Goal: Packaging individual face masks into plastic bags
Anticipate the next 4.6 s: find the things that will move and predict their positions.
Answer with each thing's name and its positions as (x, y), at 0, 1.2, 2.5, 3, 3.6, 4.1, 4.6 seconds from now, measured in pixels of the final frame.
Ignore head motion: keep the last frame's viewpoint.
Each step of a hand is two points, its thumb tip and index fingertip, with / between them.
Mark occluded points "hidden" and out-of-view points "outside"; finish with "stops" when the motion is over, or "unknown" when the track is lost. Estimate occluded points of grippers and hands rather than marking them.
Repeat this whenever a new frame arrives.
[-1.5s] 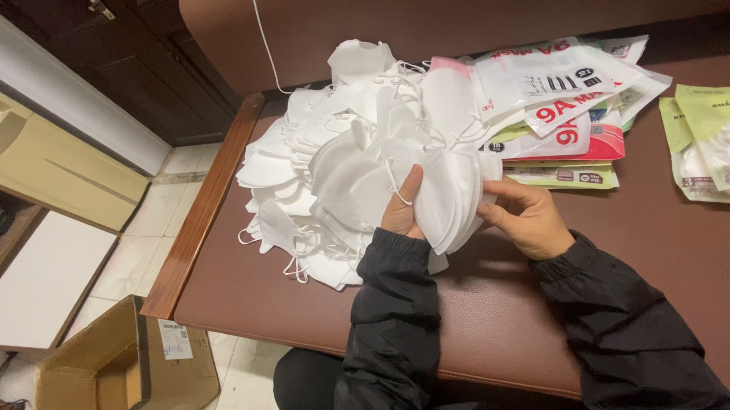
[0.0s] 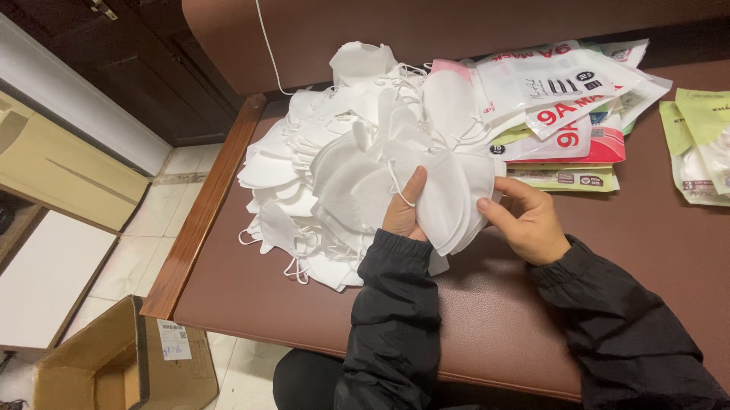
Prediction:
stack of white face masks: (454, 199) (468, 198) (465, 179) (471, 179) (481, 178) (470, 204) (497, 189)
small bunch of white face masks: hidden (415, 161) (412, 158) (419, 150) (430, 146) (405, 153) (409, 152)
left hand: (436, 166)/(443, 159) (443, 166)/(429, 165) (442, 182)/(420, 168) (446, 177)/(425, 163) (453, 179)/(433, 162) (440, 160)/(414, 143) (491, 115)/(499, 101)
right hand: (481, 200)/(480, 178) (478, 208)/(499, 152) (485, 200)/(493, 166) (474, 211)/(472, 184) (482, 186)/(480, 172) (470, 212)/(477, 194) (472, 214)/(471, 203)

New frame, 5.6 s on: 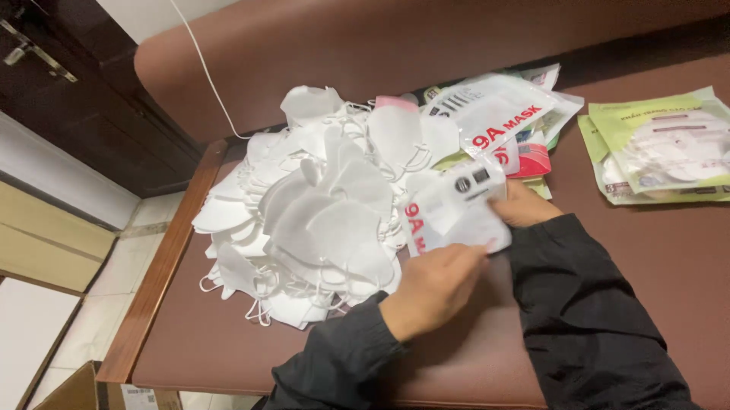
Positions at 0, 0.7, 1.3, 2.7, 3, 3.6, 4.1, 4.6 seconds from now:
stack of white face masks: hidden hidden (589, 144) (424, 172) (421, 175) (453, 153) (456, 136) (449, 165)
white 9A MASK plastic bag: (456, 207) (480, 220) (406, 148) (397, 158) (395, 164) (452, 140) (454, 122) (441, 179)
left hand: (477, 259)/(480, 252) (472, 274)/(475, 259) (390, 209)/(394, 194) (430, 204)/(440, 179) (424, 205)/(436, 178) (466, 227)/(464, 197) (430, 186)/(434, 189) (393, 180)/(403, 180)
right hand: (479, 210)/(471, 195) (494, 204)/(496, 175) (608, 158)/(569, 132) (436, 197)/(441, 191) (441, 206)/(439, 197) (449, 203)/(446, 184) (453, 193)/(456, 181) (512, 189)/(506, 149)

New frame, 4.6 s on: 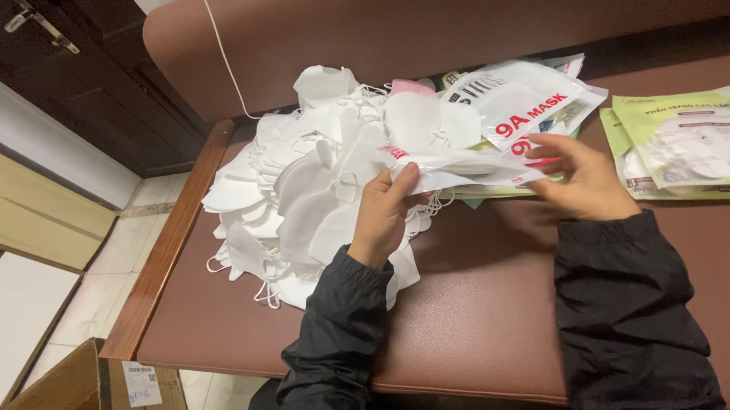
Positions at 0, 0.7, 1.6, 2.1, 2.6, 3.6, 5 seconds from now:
stack of white face masks: (471, 155) (460, 199) (455, 213) (441, 199) (449, 182) hidden hidden
white 9A MASK plastic bag: (462, 169) (471, 188) (464, 198) (446, 182) (457, 163) (495, 224) (505, 238)
left hand: (414, 168)/(423, 168) (410, 169)/(388, 150) (450, 177)/(441, 173) (421, 161)/(414, 155) (406, 165)/(402, 154) (462, 211)/(441, 193) (476, 212)/(459, 194)
right hand: (534, 182)/(530, 140) (517, 155)/(515, 158) (496, 152)/(500, 161) (477, 189)/(481, 174) (491, 169)/(490, 165) (448, 227)/(441, 212) (473, 290)/(469, 241)

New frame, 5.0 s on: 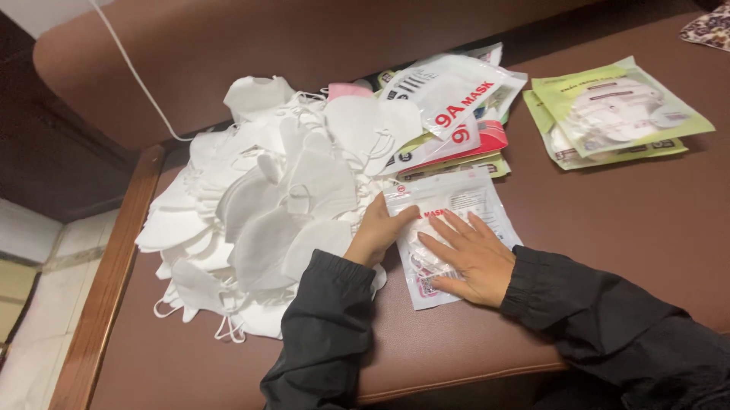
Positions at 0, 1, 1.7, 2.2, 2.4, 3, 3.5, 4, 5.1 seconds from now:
white 9A MASK plastic bag: (454, 228) (651, 88) (607, 100) hidden hidden hidden hidden hidden hidden
white folded face mask: (316, 247) (316, 247) (316, 247) (316, 247) (345, 260) (346, 245) (291, 232) (253, 230) (277, 240)
white folded face mask: hidden hidden hidden hidden hidden hidden (365, 263) (345, 265) (361, 181)
left hand: (423, 207)/(405, 191) (431, 212)/(430, 200) (349, 182)/(353, 173) (288, 203)/(293, 197) (301, 200)/(305, 194) (312, 198)/(314, 194) (306, 213)/(257, 183) (260, 222)/(254, 211) (270, 206)/(289, 207)
right hand: (433, 282)/(421, 236) (681, 101)/(700, 117) (548, 119)/(566, 91) (340, 271)/(340, 215) (368, 235)/(369, 225) (378, 208)/(375, 200) (382, 188)/(383, 183) (366, 243)/(366, 227) (395, 181)/(400, 174)

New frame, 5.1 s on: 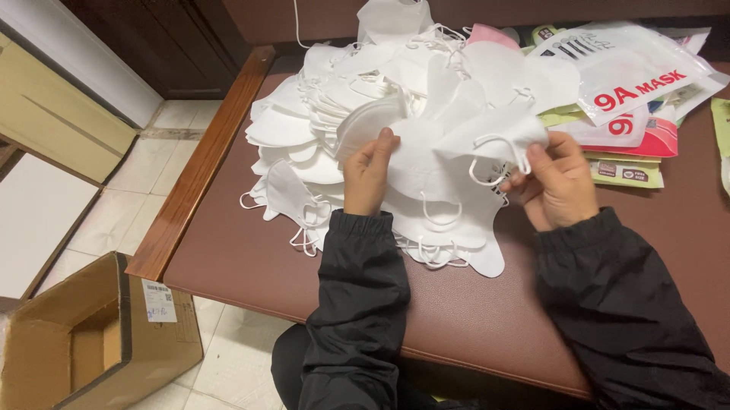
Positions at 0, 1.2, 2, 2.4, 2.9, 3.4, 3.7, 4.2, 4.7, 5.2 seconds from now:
white folded face mask: (493, 137) (450, 163) (390, 137) hidden hidden hidden hidden hidden hidden hidden
white folded face mask: (451, 225) (451, 225) (486, 156) (465, 168) (405, 147) (413, 153) (423, 164) hidden hidden hidden
white folded face mask: (481, 253) (481, 253) (481, 253) (481, 253) (481, 253) (507, 188) (512, 158) (452, 166) (410, 143) (406, 142)
white folded face mask: hidden hidden hidden hidden hidden (440, 229) (440, 229) (440, 229) (429, 228) (425, 228)
left hand: (389, 132)/(400, 141) (413, 150)/(409, 135) (352, 142)/(353, 128) (407, 140)/(412, 131) (368, 139)/(334, 108) (381, 144)/(382, 134) (399, 141)/(401, 137) (422, 150)/(415, 138) (360, 139)/(352, 126) (361, 139)/(352, 127)
right hand: (527, 149)/(535, 144) (482, 168)/(480, 163) (507, 167)/(511, 164) (491, 174)/(493, 171) (496, 175)/(503, 171) (525, 162)/(529, 158) (555, 132)/(562, 131) (508, 147)/(510, 144) (448, 213)/(455, 206) (430, 215)/(447, 191)

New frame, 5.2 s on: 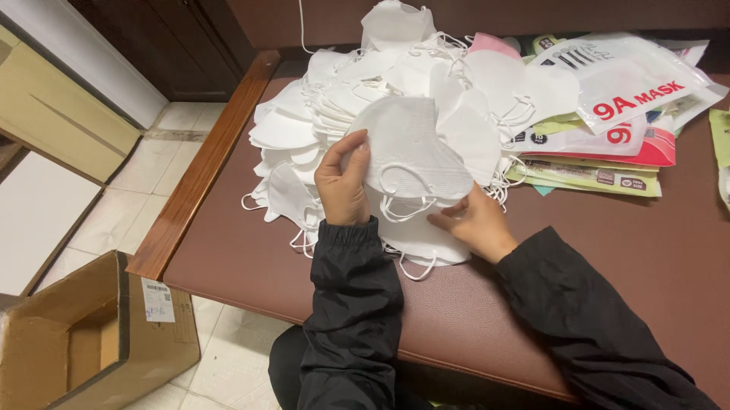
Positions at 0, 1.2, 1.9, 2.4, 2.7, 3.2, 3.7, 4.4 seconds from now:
white folded face mask: (428, 233) (459, 178) (423, 160) (422, 160) (422, 160) (420, 159) (416, 157) (426, 156)
white folded face mask: (473, 137) (473, 137) (473, 137) (473, 137) (481, 138) (534, 129) (513, 152) (530, 159)
left hand: (365, 144)/(357, 132) (439, 155)/(431, 144) (391, 148)/(388, 135) (390, 147)/(388, 136) (390, 148)/(388, 137) (385, 147)/(387, 137) (386, 145)/(390, 136) (395, 141)/(405, 138)
right hand: (432, 221)/(450, 198) (488, 173)/(493, 172) (499, 178)/(488, 165) (505, 180)/(499, 148) (498, 176)/(490, 163) (584, 125)/(589, 121) (553, 143)/(547, 123) (550, 147)/(554, 138)

